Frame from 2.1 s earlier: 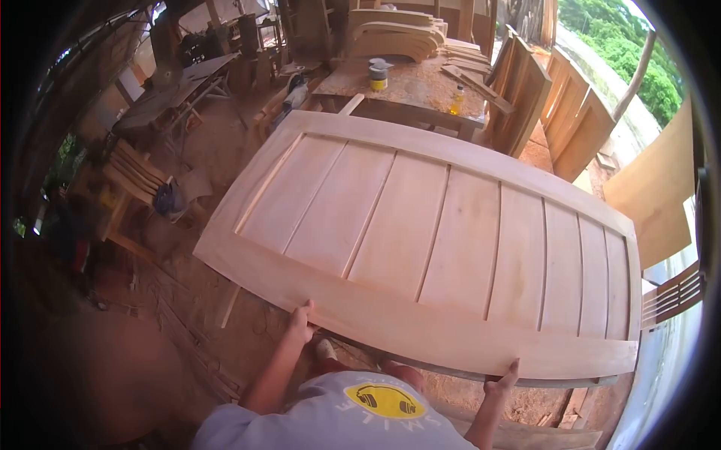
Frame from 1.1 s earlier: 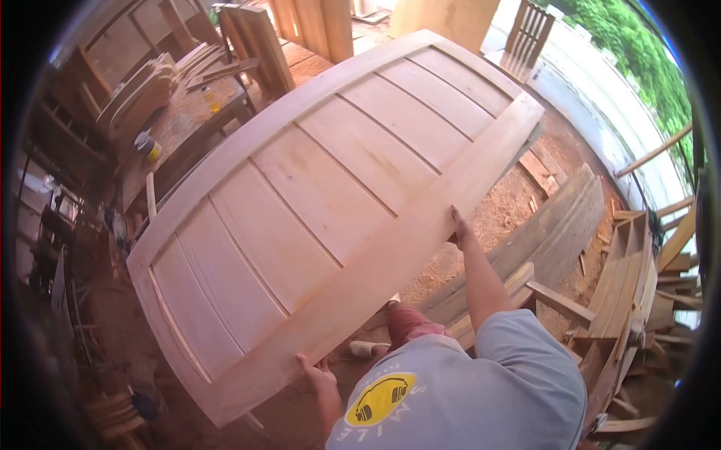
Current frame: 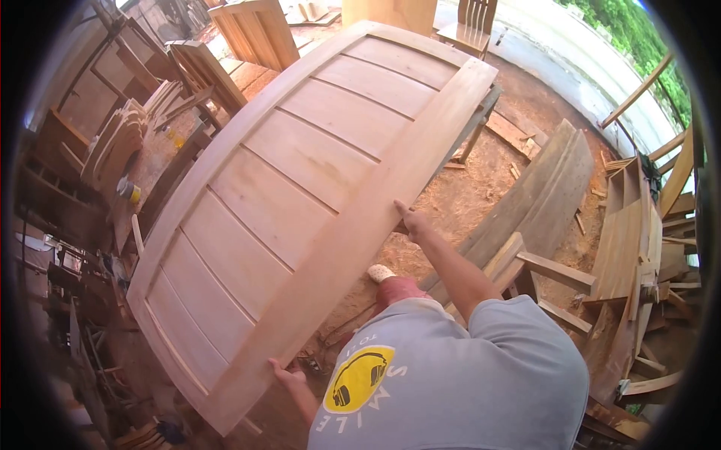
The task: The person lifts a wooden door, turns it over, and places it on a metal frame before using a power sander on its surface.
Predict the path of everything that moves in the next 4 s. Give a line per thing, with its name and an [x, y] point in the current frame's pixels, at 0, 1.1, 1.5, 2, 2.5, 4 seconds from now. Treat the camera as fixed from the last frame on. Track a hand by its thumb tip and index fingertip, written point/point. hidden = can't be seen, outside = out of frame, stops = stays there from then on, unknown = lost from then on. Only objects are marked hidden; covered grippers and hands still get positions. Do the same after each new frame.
large wooden panel door: [291, 197] [284, 187] [285, 184] [256, 208] [290, 178] [144, 84]
left hand: [267, 358]/[272, 352] [250, 366]/[257, 360] [249, 366]/[255, 359] [250, 364]/[255, 360] [246, 366]/[254, 362] [60, 332]/[69, 332]
right hand: [397, 202]/[394, 208] [426, 202]/[402, 202] [418, 191]/[407, 191] [422, 184]/[406, 184] [420, 189]/[407, 184] outside

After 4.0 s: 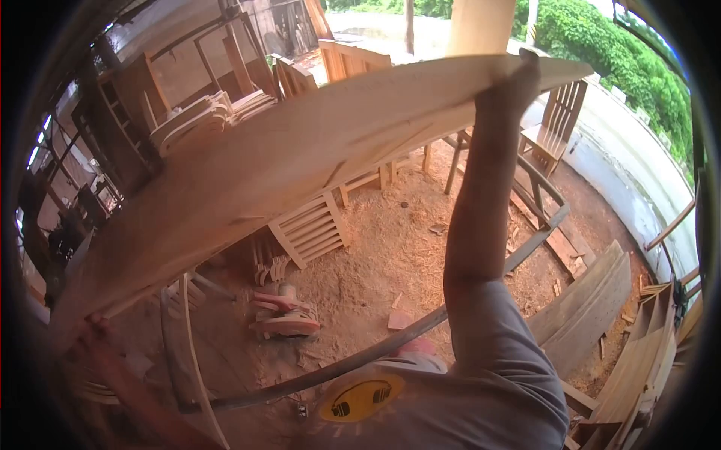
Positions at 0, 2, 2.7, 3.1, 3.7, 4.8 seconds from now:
large wooden panel door: [299, 163] [297, 109] [354, 72] [363, 63] [433, 53] hidden
left hand: [79, 319]/[89, 320] [222, 12]/[210, 4] outside outside outside unknown
right hand: [520, 51]/[508, 54] [495, 353]/[494, 357] [521, 347]/[517, 353] [565, 339]/[560, 344] [586, 293]/[584, 298] unknown

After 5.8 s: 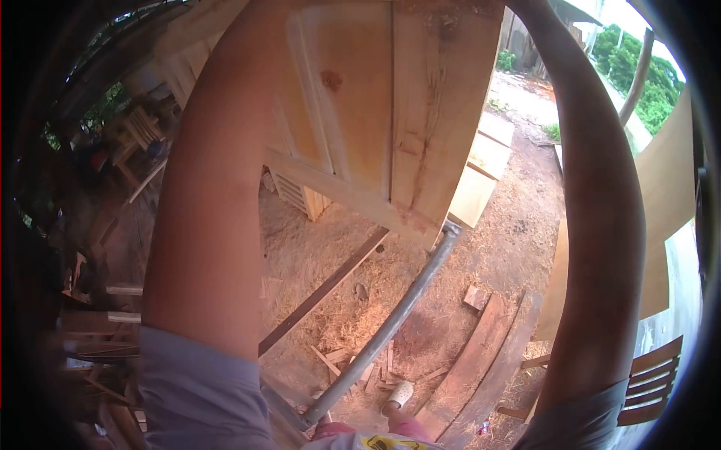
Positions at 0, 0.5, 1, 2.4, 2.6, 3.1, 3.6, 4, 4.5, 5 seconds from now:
large wooden panel door: hidden hidden hidden [331, 91] [309, 79] [330, 79] [327, 94] [325, 80] [286, 94] [162, 213]

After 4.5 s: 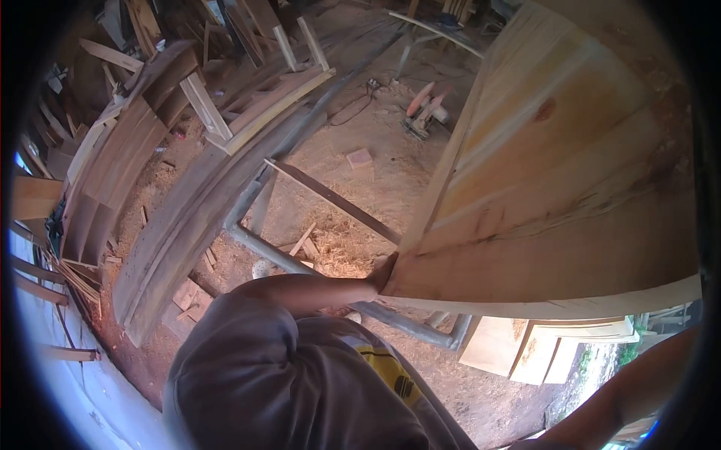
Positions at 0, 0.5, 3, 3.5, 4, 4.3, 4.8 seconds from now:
large wooden panel door: [552, 129] [388, 40] hidden outside outside [179, 35] [188, 23]
left hand: [394, 251]/[411, 266] [299, 172]/[318, 188] unknown
right hand: [616, 395]/[626, 385] [520, 369]/[569, 339] unknown

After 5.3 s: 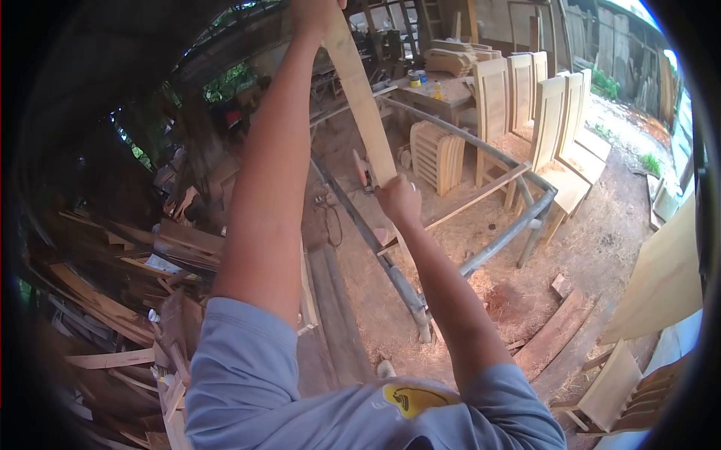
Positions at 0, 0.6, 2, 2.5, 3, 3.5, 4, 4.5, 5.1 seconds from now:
large wooden panel door: [363, 107] [363, 108] [362, 107] [365, 117] [350, 120] [341, 122] [320, 110] [333, 97] [355, 88]

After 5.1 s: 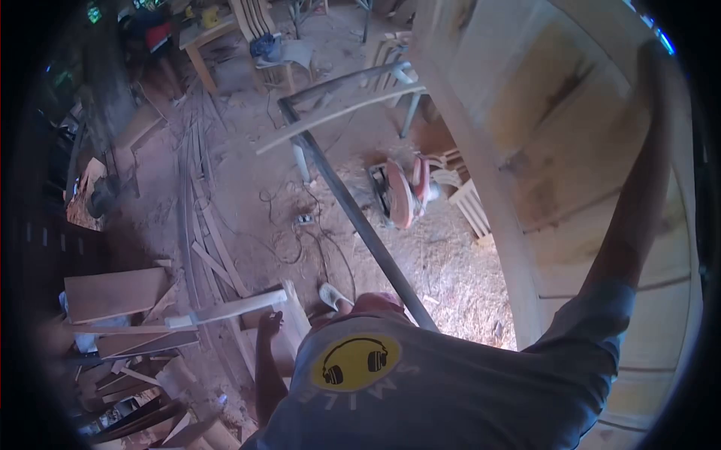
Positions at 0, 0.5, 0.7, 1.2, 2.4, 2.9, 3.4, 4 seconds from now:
large wooden panel door: [586, 214] [561, 139] [537, 113] [497, 67] hidden hidden outside outside
left hand: [280, 310]/[279, 314] [229, 234]/[230, 243] [219, 220]/[220, 229] [203, 186]/[198, 195] unknown

